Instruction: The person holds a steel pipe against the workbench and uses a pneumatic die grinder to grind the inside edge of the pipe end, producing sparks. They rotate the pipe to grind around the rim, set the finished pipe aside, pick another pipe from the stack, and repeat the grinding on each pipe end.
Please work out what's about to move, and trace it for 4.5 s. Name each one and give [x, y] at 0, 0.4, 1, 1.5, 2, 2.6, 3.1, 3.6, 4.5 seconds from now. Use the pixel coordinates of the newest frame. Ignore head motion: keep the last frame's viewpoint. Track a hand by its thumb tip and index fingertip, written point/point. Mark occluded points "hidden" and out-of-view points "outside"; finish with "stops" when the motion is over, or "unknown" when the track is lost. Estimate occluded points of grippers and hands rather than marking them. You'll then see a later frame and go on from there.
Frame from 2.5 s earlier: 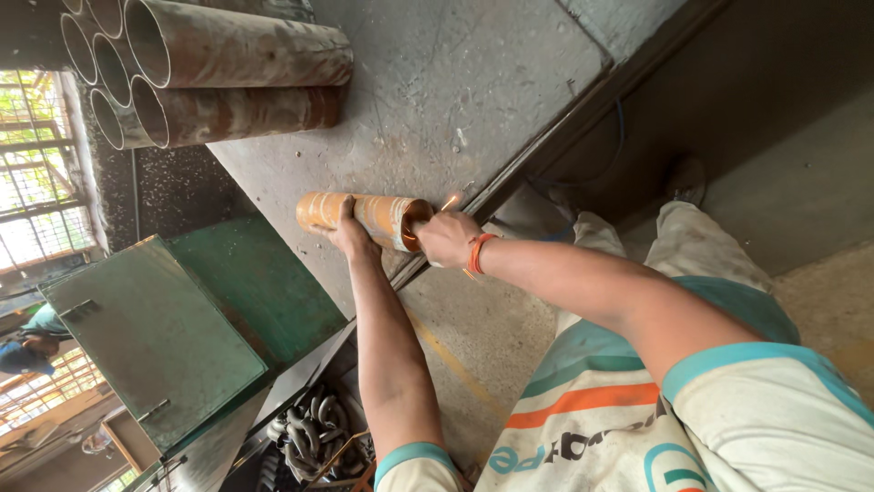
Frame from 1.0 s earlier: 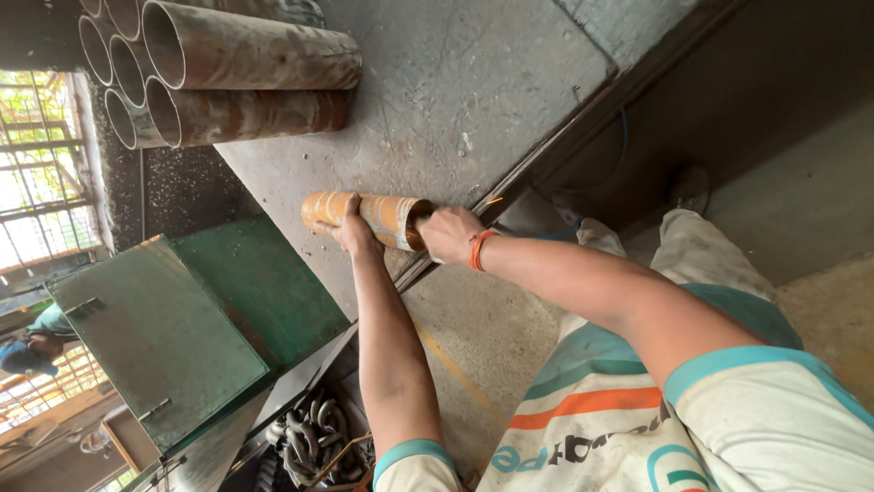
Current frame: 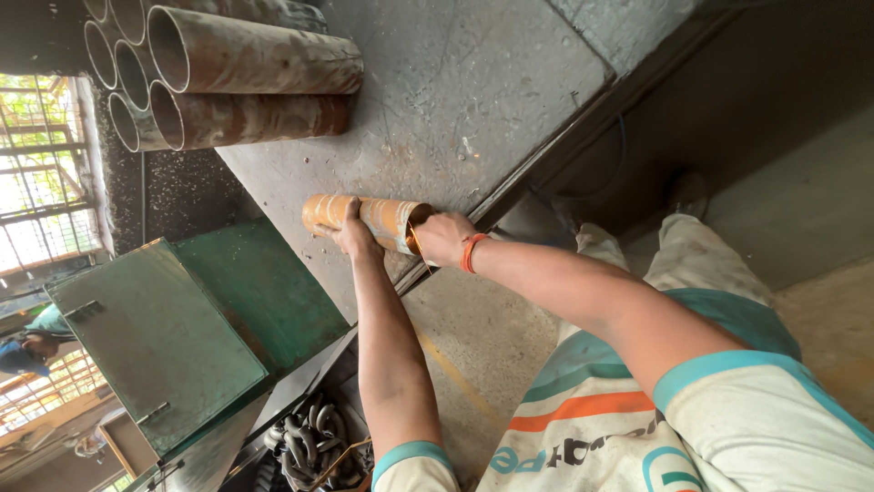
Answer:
orange rusty steel pipe: [367, 221] [368, 222] [367, 221] [367, 222] [361, 223] [351, 229] [377, 226] [377, 233] outside
pneumatic die grinder with pink stone: [419, 230] [418, 228] [422, 225] [422, 230] [421, 224] [455, 228] [469, 43] [463, 49] [494, 16]
left hand: [356, 199]/[315, 223] [356, 199]/[316, 223] [355, 199]/[314, 223] [356, 201]/[315, 225] [355, 199]/[313, 226] [354, 201]/[313, 229] [344, 158]/[349, 167] [325, 152]/[314, 145] outside
right hand: [431, 239]/[432, 237] [432, 239]/[431, 237] [437, 240]/[431, 232] [434, 243]/[433, 241] [433, 241]/[431, 239] [466, 254]/[462, 218] [470, 82]/[489, 33] [463, 83]/[481, 39] [485, 57]/[507, 5]

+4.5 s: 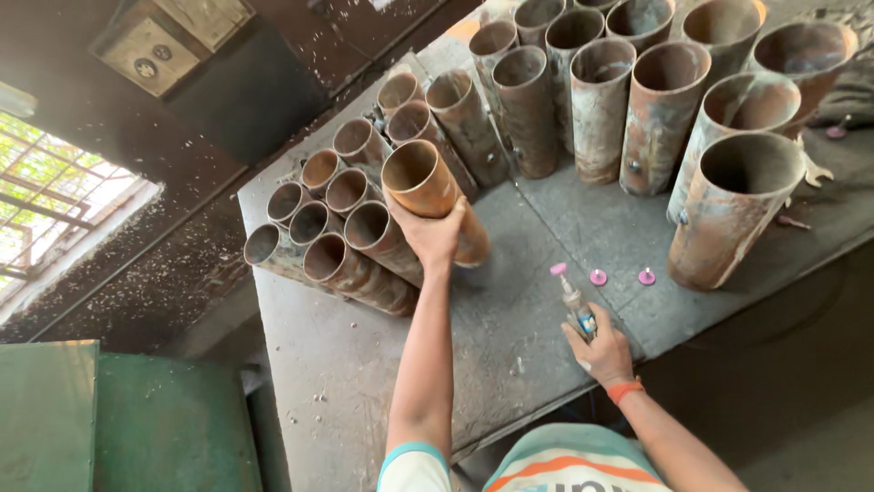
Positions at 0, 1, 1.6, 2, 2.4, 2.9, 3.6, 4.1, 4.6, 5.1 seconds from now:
orange rusty steel pipe: [437, 202] [416, 181] [422, 183] [422, 183] [422, 183] [422, 183] [422, 183] [422, 183] hidden hidden
reddish steel pipe with white patches: [434, 139] [434, 139] [441, 154] [456, 176] [475, 282] [450, 364] [446, 366] [419, 392] [422, 409] [437, 401]
pneumatic die grinder with pink stone: [578, 307] [574, 310] [574, 311] [579, 312] [581, 314] [584, 317] [581, 319] [581, 320] [575, 364] [537, 430]
left hand: [461, 200]/[384, 182] [400, 180]/[395, 178] [435, 153]/[413, 114] [474, 191]/[475, 188] [492, 355]/[494, 342] [400, 456]/[400, 434] [445, 403]/[441, 342] [413, 395]/[387, 374] [428, 383]/[379, 385] [449, 373]/[404, 367]
right hand: [566, 328]/[588, 305] [563, 328]/[586, 304] [563, 328]/[586, 304] [566, 328]/[589, 304] [568, 330]/[592, 307] [569, 333]/[590, 311] [567, 334]/[589, 311] [568, 334]/[589, 311] [574, 385]/[576, 353] [547, 447]/[533, 417]

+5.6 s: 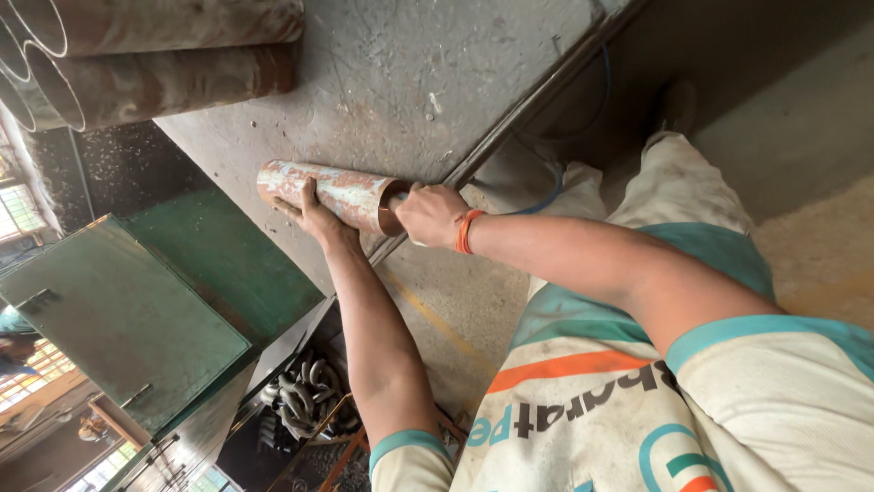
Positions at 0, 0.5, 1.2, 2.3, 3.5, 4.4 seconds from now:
right hand: [415, 218]/[414, 215] [416, 229]/[408, 222] [412, 227]/[407, 221] [404, 230]/[404, 229] [401, 228]/[401, 224] [406, 232]/[406, 231]

